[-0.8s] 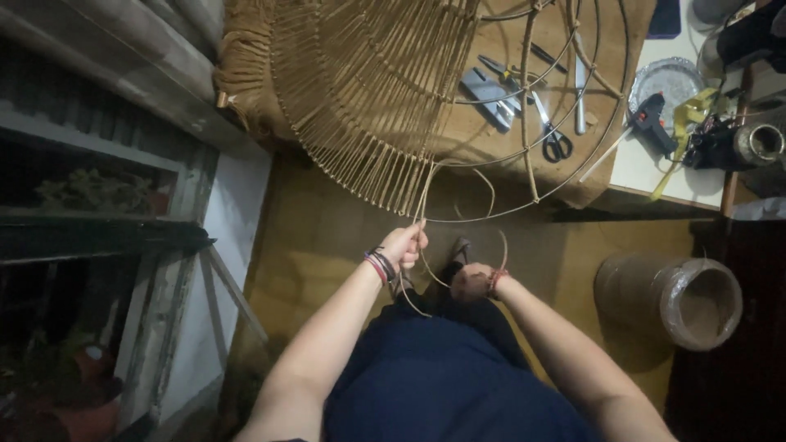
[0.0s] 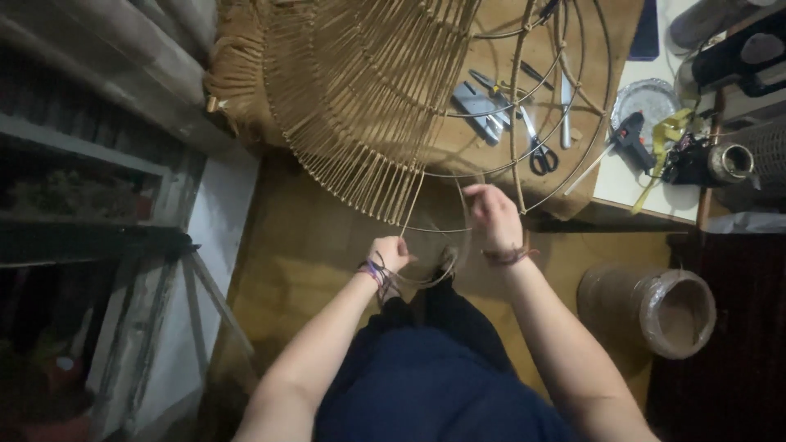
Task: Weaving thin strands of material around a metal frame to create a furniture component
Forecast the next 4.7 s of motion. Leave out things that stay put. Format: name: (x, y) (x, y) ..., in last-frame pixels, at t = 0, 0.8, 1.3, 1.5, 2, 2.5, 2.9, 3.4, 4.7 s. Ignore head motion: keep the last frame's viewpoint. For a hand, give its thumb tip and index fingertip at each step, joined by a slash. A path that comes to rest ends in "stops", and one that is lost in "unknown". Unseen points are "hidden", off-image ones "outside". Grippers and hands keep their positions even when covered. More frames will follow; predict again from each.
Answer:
thin tan weaving strand: (442, 270) (433, 284) (436, 268) (436, 275) (426, 212) (436, 262) (426, 291) (420, 274) (446, 245)
left hand: (418, 254)/(410, 255) (411, 224)/(414, 226) (411, 221)/(416, 220) (411, 229)/(416, 228) (431, 171)/(448, 182) (411, 238)/(425, 240) (415, 247)/(430, 267) (415, 264)/(418, 270) (401, 256)/(407, 268)
right hand: (482, 196)/(461, 195) (468, 245)/(467, 239) (484, 228)/(477, 225) (465, 215)/(459, 213) (430, 198)/(428, 200) (446, 279)/(442, 285) (443, 293)/(447, 292) (432, 289)/(433, 293) (468, 259)/(462, 257)

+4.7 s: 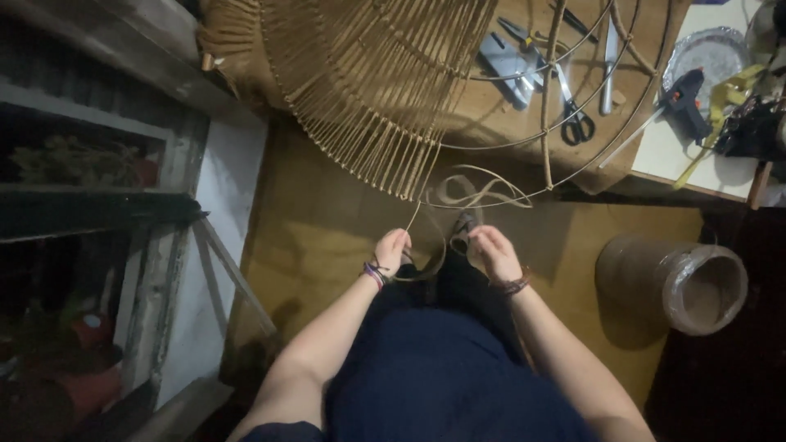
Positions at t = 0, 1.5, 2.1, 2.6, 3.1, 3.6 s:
thin tan weaving strand: (452, 221) (429, 250) (437, 235) (423, 246) (425, 245) (420, 233)
left hand: (403, 230)/(409, 243) (424, 233)/(418, 250) (410, 224)/(422, 225) (413, 226)/(423, 228) (407, 219)/(418, 218) (411, 216)/(415, 218)
right hand: (475, 237)/(468, 235) (449, 219)/(436, 211) (447, 254)/(446, 248) (446, 263)/(445, 261) (459, 250)/(461, 251) (430, 198)/(421, 190)

